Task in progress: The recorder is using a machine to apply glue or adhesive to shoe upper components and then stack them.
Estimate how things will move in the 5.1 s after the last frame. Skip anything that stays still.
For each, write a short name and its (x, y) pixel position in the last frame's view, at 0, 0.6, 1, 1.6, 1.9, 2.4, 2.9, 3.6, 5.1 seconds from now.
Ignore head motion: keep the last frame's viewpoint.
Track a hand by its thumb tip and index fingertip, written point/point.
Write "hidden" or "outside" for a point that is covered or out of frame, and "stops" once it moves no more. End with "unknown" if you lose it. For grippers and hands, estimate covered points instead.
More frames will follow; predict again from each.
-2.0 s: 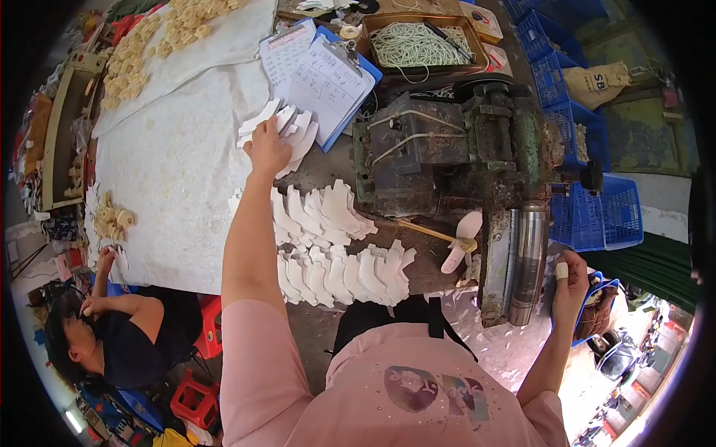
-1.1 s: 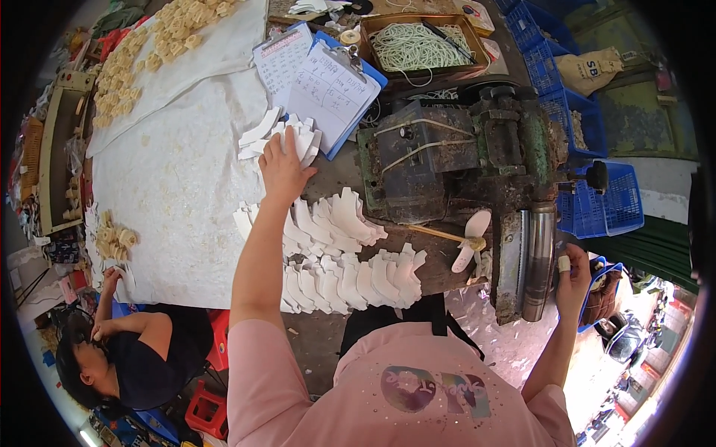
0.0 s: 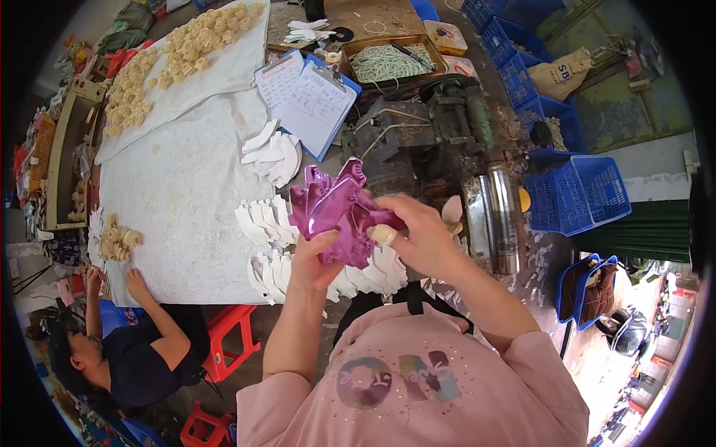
stack of purple shoe upper pieces with white backing: (338, 212) (387, 234) (413, 229) (428, 241) (429, 240) (435, 261) (454, 241) (463, 248) (458, 252)
left hand: (339, 234)/(344, 190) (366, 250)/(376, 222) (381, 244)/(409, 223) (379, 235)/(416, 217) (392, 235)/(418, 216) (405, 261)/(410, 212) (445, 266)/(442, 245) (422, 275)/(415, 228) (435, 267)/(441, 245)
right hand: (383, 225)/(380, 203) (414, 243)/(411, 237) (411, 264)/(427, 233) (443, 272)/(448, 234) (428, 272)/(445, 239) (448, 283)/(486, 272) (458, 267)/(475, 241) (491, 267)/(506, 239) (468, 260)/(460, 227)

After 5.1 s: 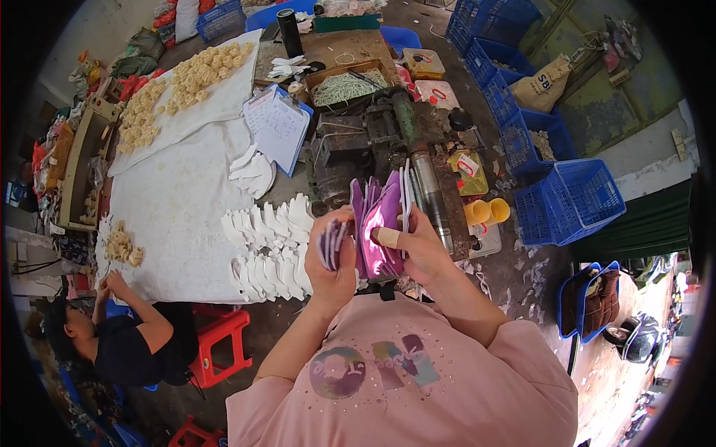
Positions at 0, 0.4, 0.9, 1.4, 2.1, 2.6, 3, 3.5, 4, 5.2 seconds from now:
stack of purple shoe upper pieces with white backing: (373, 227) (373, 228) (364, 234) (358, 241) (347, 247) (355, 233) (361, 246) (357, 241) (356, 240) (347, 241)
left hand: (344, 236)/(344, 214) (366, 256)/(371, 224) (298, 225)/(313, 210) (333, 240)/(344, 228) (333, 235)/(349, 220) (349, 239)/(342, 219) (330, 234)/(348, 227) (343, 239)/(344, 222) (330, 235)/(338, 226) (334, 233)/(344, 229)
right hand: (379, 232)/(380, 208) (384, 227)/(373, 219) (381, 243)/(387, 214) (370, 256)/(377, 226) (373, 237)/(386, 223) (357, 274)/(368, 238) (372, 273)/(374, 240) (365, 274)/(378, 234) (376, 265)/(379, 236) (379, 263)/(370, 248)

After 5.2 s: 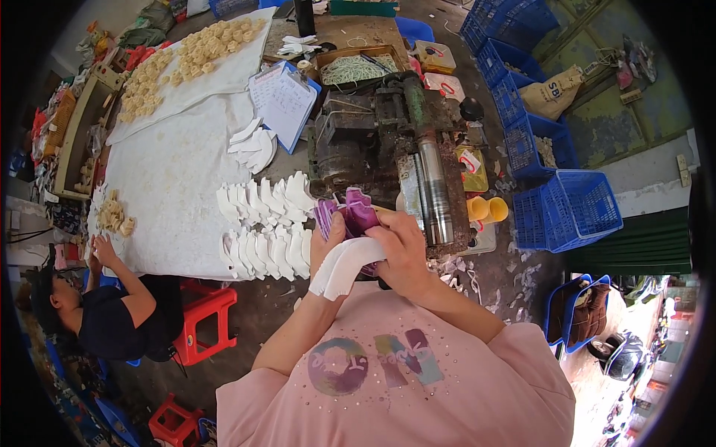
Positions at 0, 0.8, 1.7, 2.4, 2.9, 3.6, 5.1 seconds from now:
left hand: (333, 211)/(344, 208) (341, 227)/(345, 213) (350, 232)/(340, 204) (342, 220)/(336, 197) (339, 214)/(338, 196) (342, 215)/(340, 185) (367, 220)/(344, 183)
right hand: (376, 247)/(369, 230) (368, 241)/(375, 226) (364, 241)/(366, 224) (370, 236)/(377, 216) (358, 253)/(365, 208) (356, 251)/(360, 202) (370, 241)/(373, 206)

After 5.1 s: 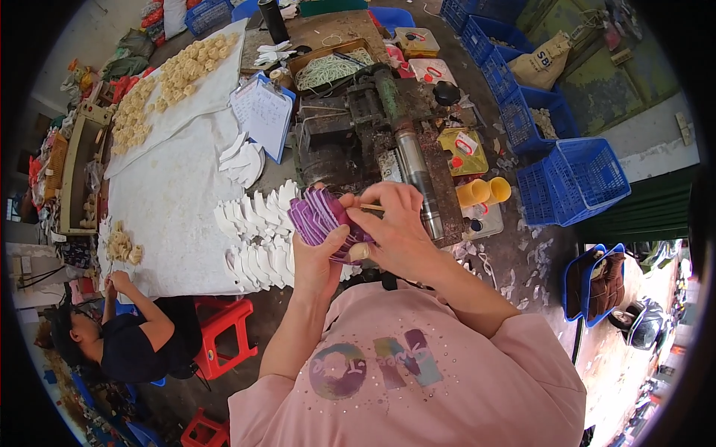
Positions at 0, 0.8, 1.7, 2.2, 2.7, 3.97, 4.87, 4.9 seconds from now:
stack of purple shoe upper pieces with white backing: (323, 221) (335, 217) (323, 208) (392, 226) (340, 233) (278, 215) (338, 207) (340, 207)
single purple shoe upper piece: hidden hidden (457, 166) (436, 197) (400, 205) (294, 202) hidden hidden
left hand: (347, 226)/(324, 191) (364, 227)/(330, 191) (348, 219)/(323, 188) (388, 247)/(397, 202) (349, 256)/(348, 214) (275, 230)/(279, 210) (365, 221)/(342, 179) (369, 221)/(344, 178)
right hand: (356, 246)/(353, 211) (369, 226)/(367, 208) (467, 171)/(466, 165) (435, 189)/(431, 184) (447, 182)/(449, 165) (464, 189)/(465, 176) (371, 213)/(371, 198) (373, 214)/(373, 200)

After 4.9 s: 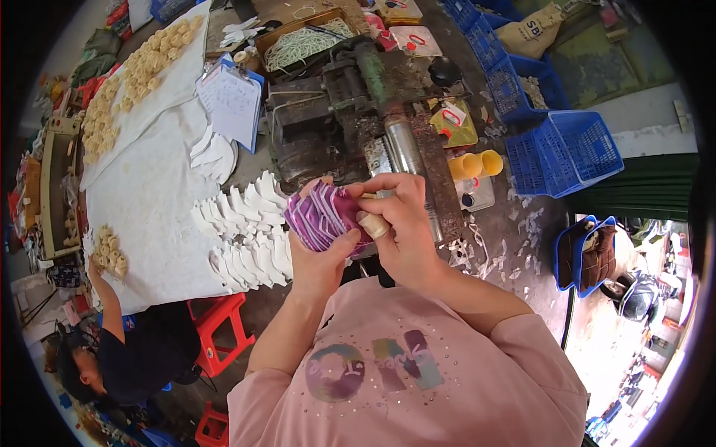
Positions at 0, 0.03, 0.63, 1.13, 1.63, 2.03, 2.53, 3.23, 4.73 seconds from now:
stack of purple shoe upper pieces with white backing: (322, 217) (325, 217) (332, 211) (367, 219) (252, 222) (264, 227) (327, 217) (340, 212) (344, 216)
single purple shoe upper piece: hidden hidden (444, 161) (392, 202) (264, 206) (265, 201) hidden hidden hidden
left hand: (356, 234)/(325, 181) (360, 233)/(327, 180) (343, 223)/(334, 190) (366, 240)/(366, 194) (251, 237)/(246, 210) (255, 248)/(262, 220) (366, 232)/(331, 180) (381, 223)/(338, 174) (350, 229)/(344, 187)
right hand: (361, 220)/(360, 204) (363, 220)/(363, 207) (469, 160)/(466, 150) (447, 164)/(445, 155) (465, 163)/(463, 150) (469, 161)/(465, 148) (368, 220)/(368, 209) (377, 211)/(379, 199) (462, 164)/(460, 161)

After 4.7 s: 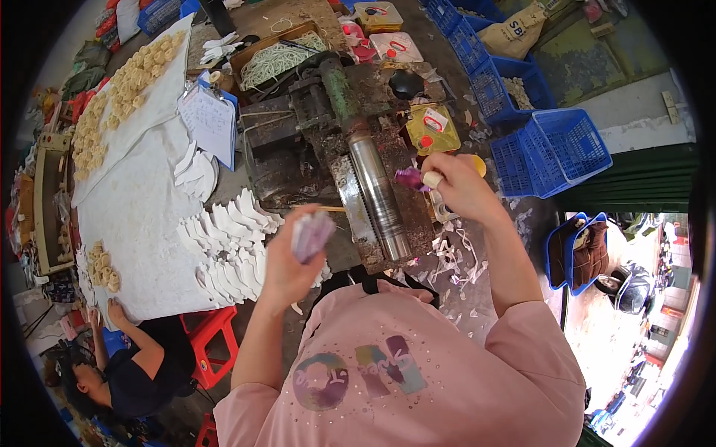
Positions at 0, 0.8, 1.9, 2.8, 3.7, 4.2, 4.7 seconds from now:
stack of purple shoe upper pieces with white backing: (312, 235) (218, 236) (211, 235) (321, 226) (306, 228) (330, 234) (200, 243)
single purple shoe upper piece: (412, 178) (247, 211) hidden hidden hidden hidden hidden
single purple shoe upper piece: hidden hidden hidden hidden (417, 180) (361, 220) (211, 234)
left hand: (318, 247)/(311, 206) (225, 249)/(213, 221) (227, 242)/(213, 215) (350, 237)/(316, 191) (314, 239)/(301, 199) (333, 259)/(335, 217) (199, 258)/(195, 235)
right hand: (432, 175)/(429, 172) (431, 163)/(432, 140) (425, 172)/(423, 154) (350, 224)/(351, 212) (437, 179)/(436, 176) (421, 164)/(420, 151) (252, 207)/(241, 200)

